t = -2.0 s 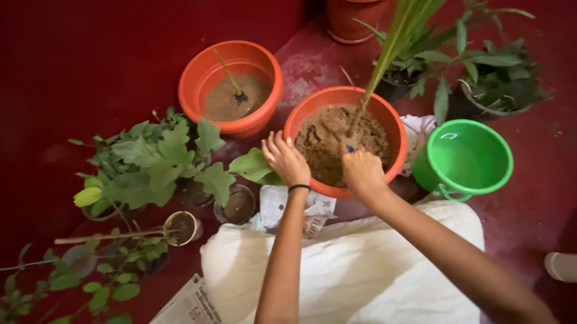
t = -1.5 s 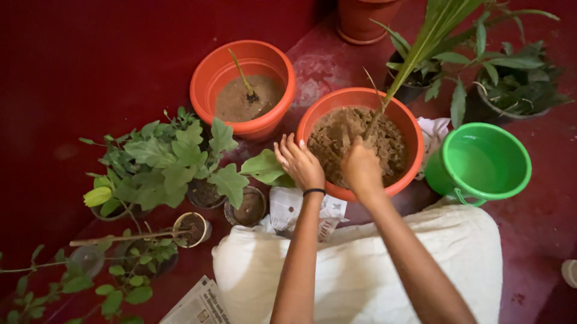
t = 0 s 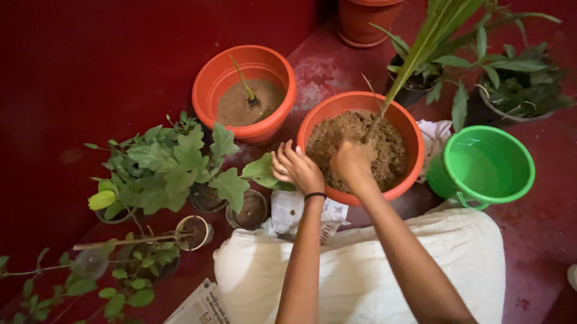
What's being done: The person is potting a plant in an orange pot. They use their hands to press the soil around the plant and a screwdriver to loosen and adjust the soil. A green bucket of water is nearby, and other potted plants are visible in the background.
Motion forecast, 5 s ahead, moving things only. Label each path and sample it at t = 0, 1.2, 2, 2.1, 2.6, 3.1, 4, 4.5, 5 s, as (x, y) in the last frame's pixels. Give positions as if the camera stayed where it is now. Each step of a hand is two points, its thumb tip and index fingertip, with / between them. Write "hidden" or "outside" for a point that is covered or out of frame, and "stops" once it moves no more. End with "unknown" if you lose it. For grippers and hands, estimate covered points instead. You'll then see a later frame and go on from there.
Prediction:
blue-handled screwdriver: hidden hidden (420, 148) (441, 137) (415, 81) (378, 78) (377, 83) (433, 113) (421, 105)
left hand: (298, 148)/(289, 141) (300, 146)/(287, 141) (328, 140)/(319, 125) (337, 144)/(333, 127) (324, 140)/(320, 125) (321, 134)/(307, 123) (319, 131)/(304, 122) (318, 130)/(304, 121) (329, 134)/(322, 118)
right hand: (335, 150)/(339, 152) (347, 163)/(350, 153) (425, 160)/(405, 146) (453, 144)/(443, 133) (417, 78)/(421, 70) (366, 92)/(376, 88) (367, 91)/(367, 85) (423, 118)/(425, 117) (410, 109)/(412, 100)

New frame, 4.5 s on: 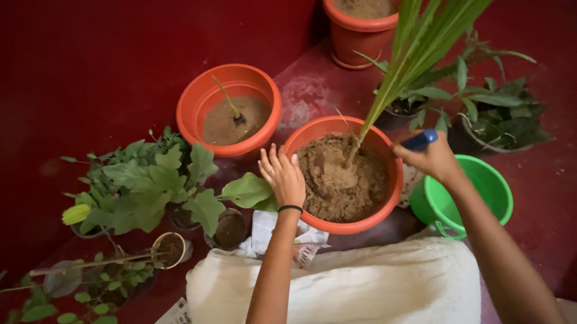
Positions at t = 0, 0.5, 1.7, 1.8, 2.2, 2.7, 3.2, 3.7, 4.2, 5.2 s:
blue-handled screwdriver: (406, 146) (392, 139) (350, 225) (353, 233) (346, 232) (333, 221) (327, 207) (330, 207) (385, 199) (391, 224)
left hand: (295, 156)/(281, 146) (305, 161)/(299, 145) (301, 159)/(290, 144) (301, 159)/(290, 143) (301, 158)/(290, 143) (300, 157)/(290, 142) (296, 158)/(288, 142) (294, 157)/(288, 143) (294, 157)/(288, 142) (324, 184)/(331, 177)
right hand: (396, 150)/(399, 149) (382, 143)/(384, 133) (339, 218)/(340, 210) (342, 221)/(343, 213) (336, 222)/(337, 213) (325, 212)/(325, 202) (319, 201)/(320, 191) (322, 207)/(321, 196) (374, 195)/(378, 186) (382, 215)/(385, 207)

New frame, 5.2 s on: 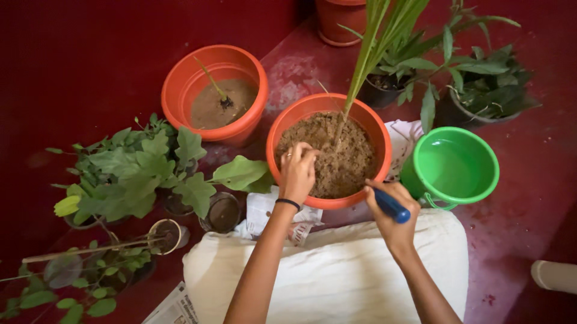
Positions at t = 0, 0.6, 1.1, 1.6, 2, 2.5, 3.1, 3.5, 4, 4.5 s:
blue-handled screwdriver: (377, 195) (399, 190) (389, 186) (389, 195) (390, 189) (393, 180) (401, 178) (398, 180) (394, 177) (397, 181)
left hand: (312, 162)/(319, 155) (339, 174)/(344, 158) (312, 157)/(311, 143) (311, 155)/(311, 146) (311, 155)/(312, 146) (311, 155)/(311, 145) stops
right hand: (368, 187)/(371, 179) (402, 183)/(398, 179) (377, 180)/(379, 173) (378, 189)/(381, 179) (377, 183)/(381, 174) (383, 175)/(387, 169) (399, 170)/(399, 168) (392, 174)/(394, 171) stops

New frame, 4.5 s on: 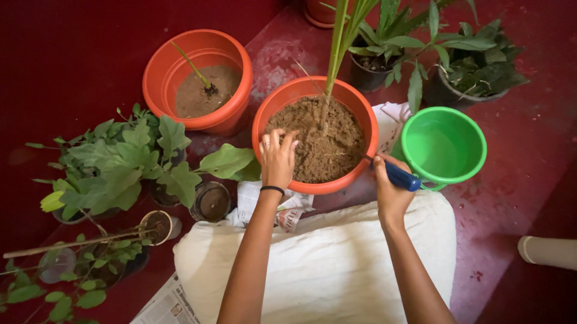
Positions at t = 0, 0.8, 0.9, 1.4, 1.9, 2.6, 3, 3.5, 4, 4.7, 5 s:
blue-handled screwdriver: (384, 168) (413, 163) (416, 164) (419, 169) (384, 188) (409, 174) (410, 173) (402, 174) (386, 165) (337, 192) (331, 189)
left hand: (296, 143)/(295, 132) (329, 143)/(329, 148) (330, 143)/(330, 147) (344, 144)/(339, 143) (322, 148)/(323, 152) (336, 145)/(335, 149) (332, 147)/(328, 147) (261, 201)/(257, 204) (271, 170)/(264, 173) (276, 140)/(274, 123) (270, 141)/(267, 122)
right hand: (379, 159)/(381, 156) (411, 157)/(410, 153) (415, 159)/(415, 155) (418, 162)/(417, 158) (379, 184)/(382, 177) (407, 172)/(409, 166) (409, 168)/(410, 164) (406, 169)/(408, 165) (389, 163)/(387, 157) (328, 187)/(328, 178) (321, 183)/(320, 175)

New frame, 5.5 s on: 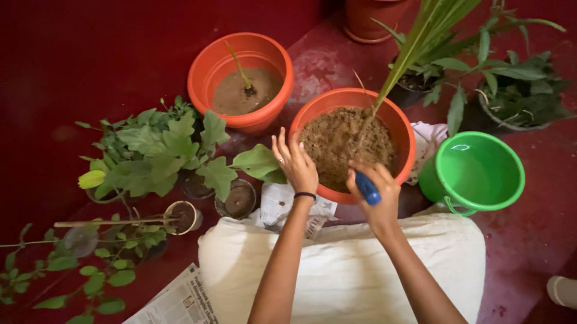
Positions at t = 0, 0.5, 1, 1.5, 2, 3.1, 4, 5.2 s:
blue-handled screwdriver: (362, 180) (352, 155) (370, 164) (411, 139) (415, 161) (411, 164) (414, 165) (401, 158)
left hand: (301, 145)/(296, 131) (295, 144)/(287, 134) (301, 142)/(289, 131) (308, 143)/(300, 130) (308, 143)/(301, 129) (318, 141)/(313, 124) (328, 141)/(325, 134) (319, 136)/(309, 126)
right hand: (350, 174)/(352, 164) (340, 153)/(342, 145) (358, 172)/(359, 165) (399, 146)/(416, 149) (413, 153)/(409, 156) (407, 174)/(414, 160) (408, 177)/(424, 164) (397, 172)/(422, 157)

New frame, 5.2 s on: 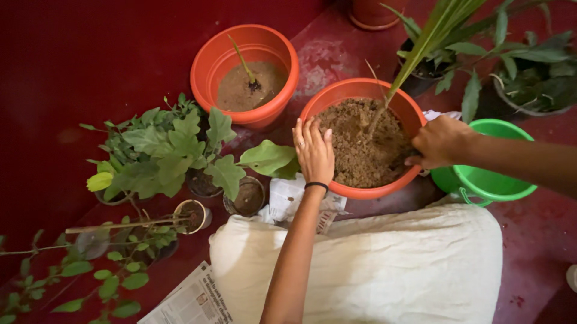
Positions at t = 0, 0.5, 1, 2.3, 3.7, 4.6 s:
blue-handled screwdriver: (415, 152) (419, 157) (413, 170) (376, 159) (437, 150) (414, 139)
left hand: (329, 132)/(318, 122) (325, 129)/(316, 120) (326, 129)/(316, 120) (307, 134)/(301, 114) (329, 130)/(302, 114) (332, 130)/(304, 115)
right hand: (410, 168)/(437, 151) (411, 169)/(433, 156) (400, 175)/(432, 168) (370, 143)/(380, 166) (442, 156)/(465, 160) (413, 145)/(435, 152)

